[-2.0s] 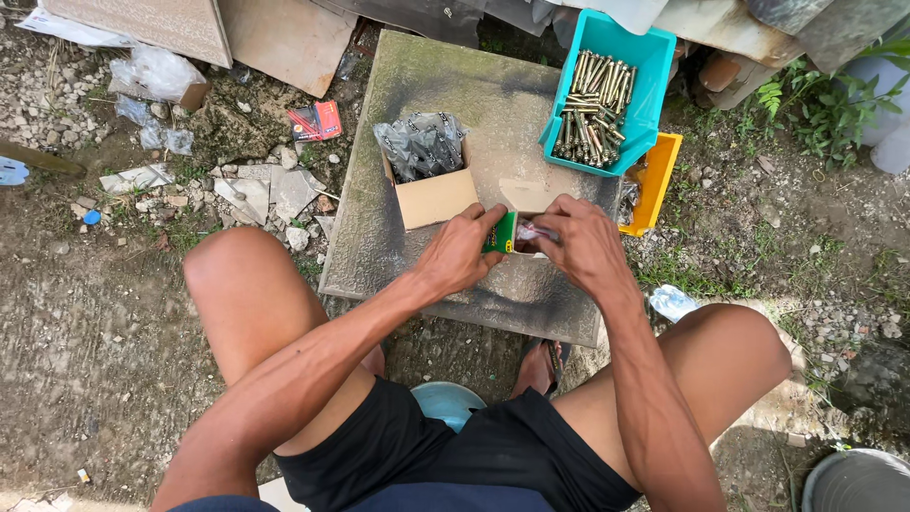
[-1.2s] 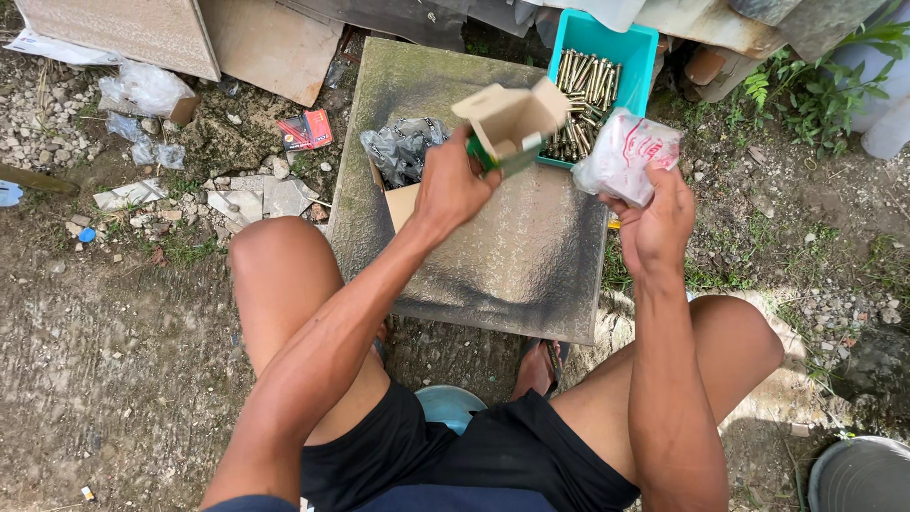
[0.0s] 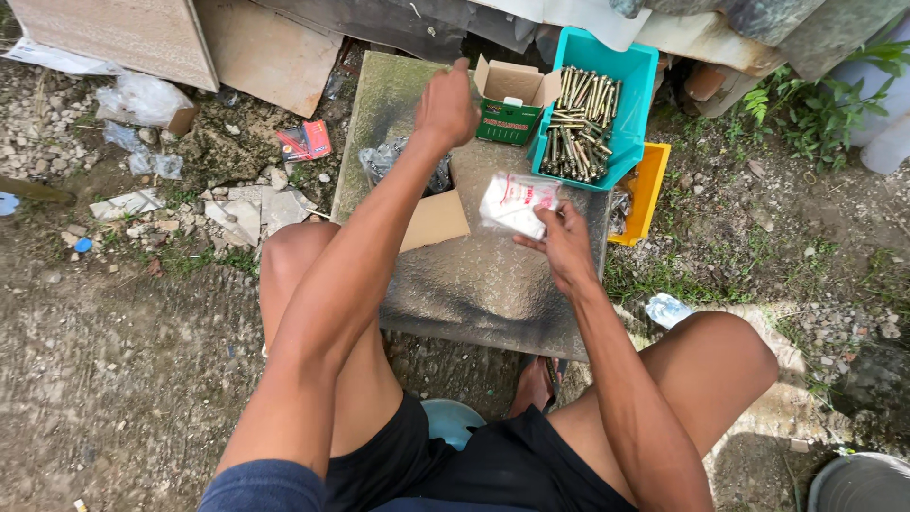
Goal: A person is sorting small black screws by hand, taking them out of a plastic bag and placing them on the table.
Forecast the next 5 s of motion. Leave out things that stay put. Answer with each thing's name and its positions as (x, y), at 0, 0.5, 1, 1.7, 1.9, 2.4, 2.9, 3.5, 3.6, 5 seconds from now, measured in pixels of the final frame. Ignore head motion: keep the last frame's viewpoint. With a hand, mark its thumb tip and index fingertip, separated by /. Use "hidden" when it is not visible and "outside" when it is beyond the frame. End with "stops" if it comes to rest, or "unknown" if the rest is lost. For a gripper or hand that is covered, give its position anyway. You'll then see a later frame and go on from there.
long clear plastic bag with white packets: (518, 203) (463, 238) (465, 251) (479, 251) (492, 274) (487, 273) (470, 276) (455, 280) (453, 283) (411, 283)
left hand: (468, 112)/(461, 62) (483, 211)/(452, 213) (473, 234)/(472, 208) (442, 259)/(426, 241) (471, 299)/(449, 264) (457, 295)/(451, 268) (444, 293)/(439, 269) (434, 294)/(431, 269) (433, 296)/(429, 269) (442, 337)/(451, 304)
right hand: (538, 213)/(536, 205) (487, 261)/(482, 255) (510, 221)/(514, 220) (558, 224)/(575, 211) (566, 231)/(577, 211) (572, 215)/(560, 220) (539, 235)/(539, 233) (510, 256)/(514, 229) (506, 259)/(510, 237) (520, 266)/(507, 257)

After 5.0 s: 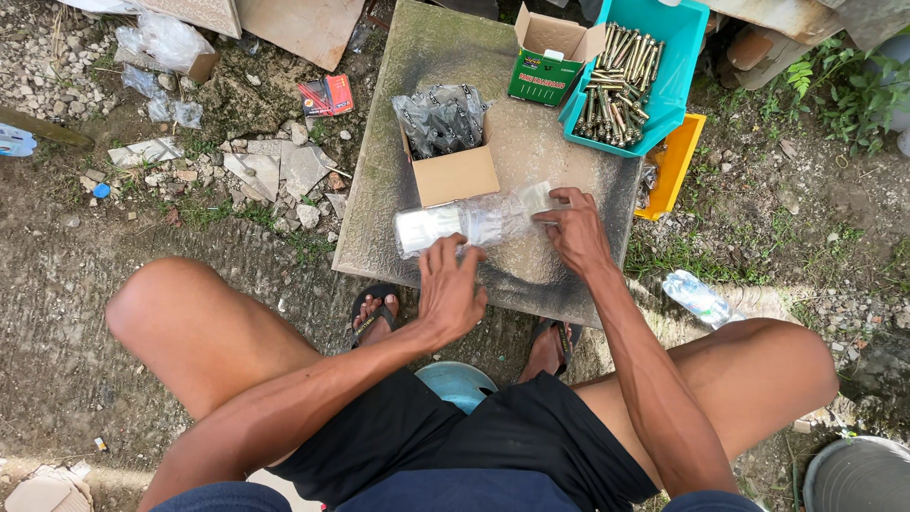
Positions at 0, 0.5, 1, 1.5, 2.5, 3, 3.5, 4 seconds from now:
long clear plastic bag with white packets: (458, 225) (451, 225) (416, 213) stops
orange and brown cardboard box: (451, 161) (451, 161) (451, 161) (447, 161) (446, 162) (449, 147) (457, 106) (474, 94)
plastic bag of black screws: (441, 119) (441, 119) (441, 119) (441, 119) (437, 124) (459, 95) (536, 147) (505, 218)
small stack of clear zip bags: (536, 199) (542, 197) (541, 204) (543, 218) stops
left hand: (470, 292)/(481, 260) (460, 261)/(478, 240) (431, 249)/(455, 230) (436, 188)/(392, 140) (437, 180)/(410, 118) (441, 174)/(408, 118) (458, 149)/(409, 85) (465, 136)/(431, 74)
right hand: (549, 230)/(536, 220) (559, 225)/(551, 215) (557, 234)/(542, 216) (508, 165)/(518, 134) (455, 117)/(458, 118) (474, 63)/(475, 44) (564, 131)/(559, 120) (530, 206)/(522, 203)

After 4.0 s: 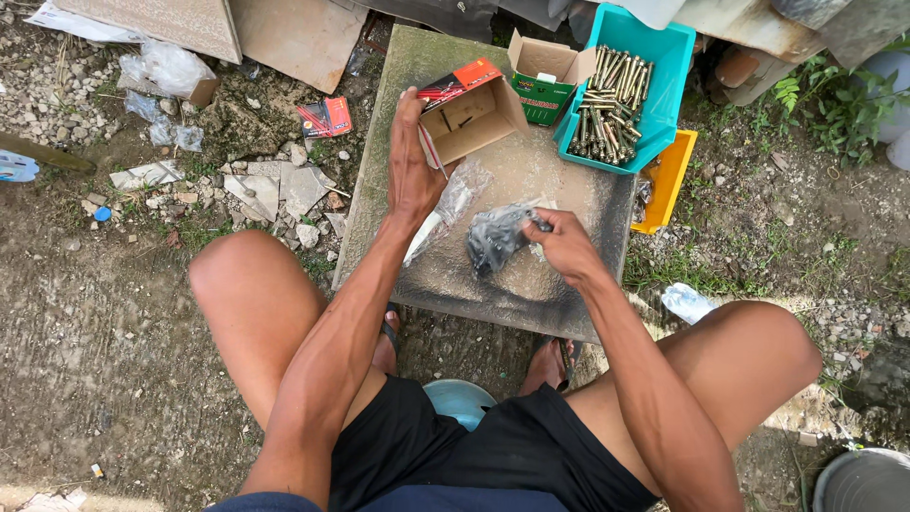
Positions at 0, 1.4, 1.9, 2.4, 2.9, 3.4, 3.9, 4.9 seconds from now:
orange and brown cardboard box: (469, 117) (523, 160) (523, 164) (517, 161) (514, 161) (509, 150) (528, 142) (477, 127)
left hand: (461, 157)/(427, 99) (474, 189)/(501, 148) (480, 192)/(503, 151) (468, 187)/(496, 150) (459, 188)/(491, 146) (453, 185)/(478, 126) (488, 153)/(511, 155) (490, 169)/(432, 126)
right hand: (526, 224)/(519, 222) (527, 162)/(518, 169) (522, 172)/(513, 175) (519, 189)/(511, 168) (495, 180)/(489, 176) (514, 173)/(501, 171) (512, 166)/(514, 143) (544, 185)/(546, 183)

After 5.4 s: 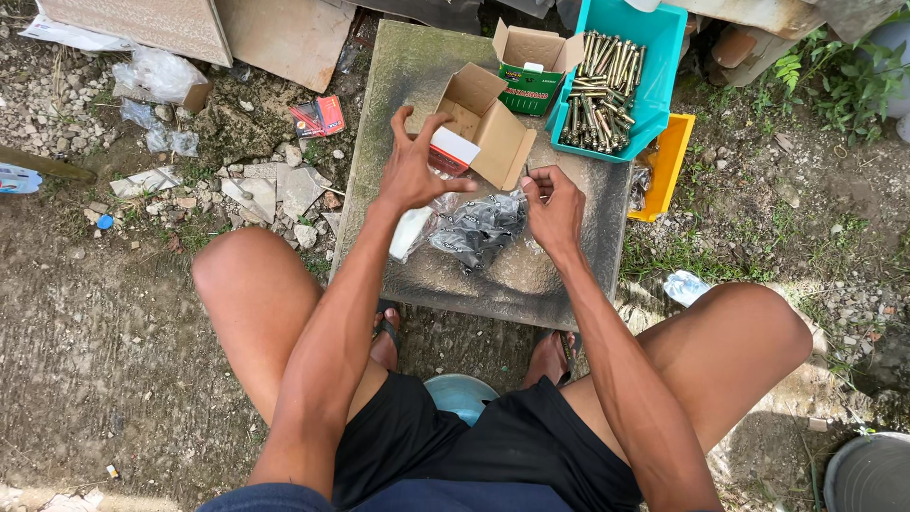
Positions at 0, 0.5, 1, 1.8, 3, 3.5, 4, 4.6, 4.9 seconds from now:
orange and brown cardboard box: (473, 128) (419, 96) (407, 85) stops
plastic bag of black screws: (478, 230) (478, 230) (478, 230) (496, 225) (473, 216) (477, 212) (475, 216) (477, 237) (477, 237)
small black screw: (526, 169) (531, 168) (520, 177) (534, 216) hidden hidden hidden hidden hidden
left hand: (477, 192)/(450, 120) (415, 157)/(402, 163) (473, 132)/(460, 118) (513, 266)/(493, 183) (463, 221)/(431, 167) (462, 230)/(479, 218) (468, 233)/(474, 232) (480, 237)/(485, 226) (472, 292)/(491, 280)
right hand: (527, 180)/(529, 177) (532, 178)/(534, 174) (521, 188)/(522, 184) (535, 231)/(536, 227) (519, 224)/(504, 204) (513, 222)/(512, 217) (498, 229)/(504, 227) (534, 205)/(535, 197) (566, 235)/(564, 229)

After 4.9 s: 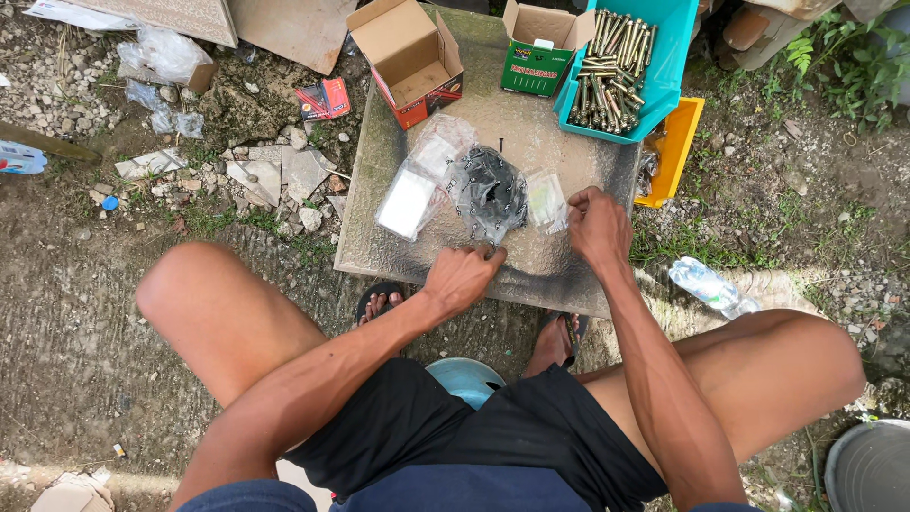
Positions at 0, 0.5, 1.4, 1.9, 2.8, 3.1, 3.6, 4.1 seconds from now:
small stack of clear zip bags: (546, 199) (546, 199) (544, 197) (541, 193) (535, 184) (539, 186) hidden hidden
single small clear zip bag: hidden hidden hidden hidden (492, 137) (493, 140) (482, 171) (478, 175)
left hand: (479, 271)/(497, 259) (481, 265)/(486, 261) (475, 149)/(470, 134) (488, 180)/(488, 168) (504, 147)/(509, 140) (492, 139)/(494, 133) (485, 146)/(490, 142) (487, 147)/(475, 144)
right hand: (573, 214)/(571, 208) (550, 223)/(566, 213) (547, 219)/(567, 207) (569, 198)/(570, 193) (527, 186)/(520, 185) (509, 191)/(506, 191) (485, 182)/(492, 181) (481, 181)/(481, 188)

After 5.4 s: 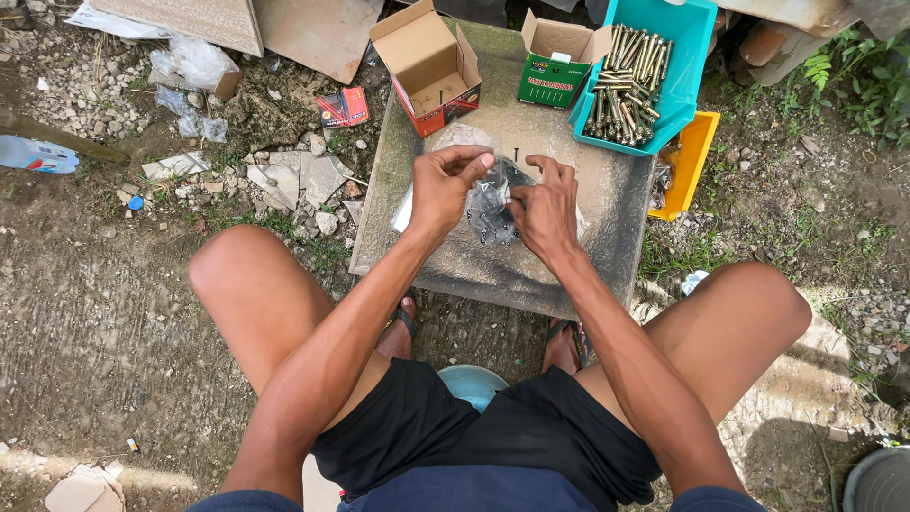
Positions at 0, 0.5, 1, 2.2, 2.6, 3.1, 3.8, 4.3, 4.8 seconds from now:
plastic bag of black screws: (493, 205) (494, 205) (496, 206) (498, 203) (499, 204) (492, 200) (491, 199) (496, 200) (528, 195)
single small clear zip bag: (493, 179) (493, 185) (495, 191) (474, 203) (473, 204) (469, 190) (466, 185) (468, 191) (495, 166)
left hand: (496, 157)/(490, 150) (504, 162)/(499, 153) (503, 164)/(499, 154) (486, 183)/(488, 185) (481, 183)/(485, 183) (475, 162)/(476, 161) (469, 164)/(469, 161) (479, 191)/(479, 188) (521, 162)/(520, 158)
right hand: (513, 200)/(508, 196) (520, 201)/(515, 197) (514, 207)/(510, 198) (507, 250)/(504, 260) (504, 256)/(496, 249) (485, 223)/(482, 220) (508, 205)/(502, 195) (524, 201)/(512, 189) (492, 246)/(543, 177)

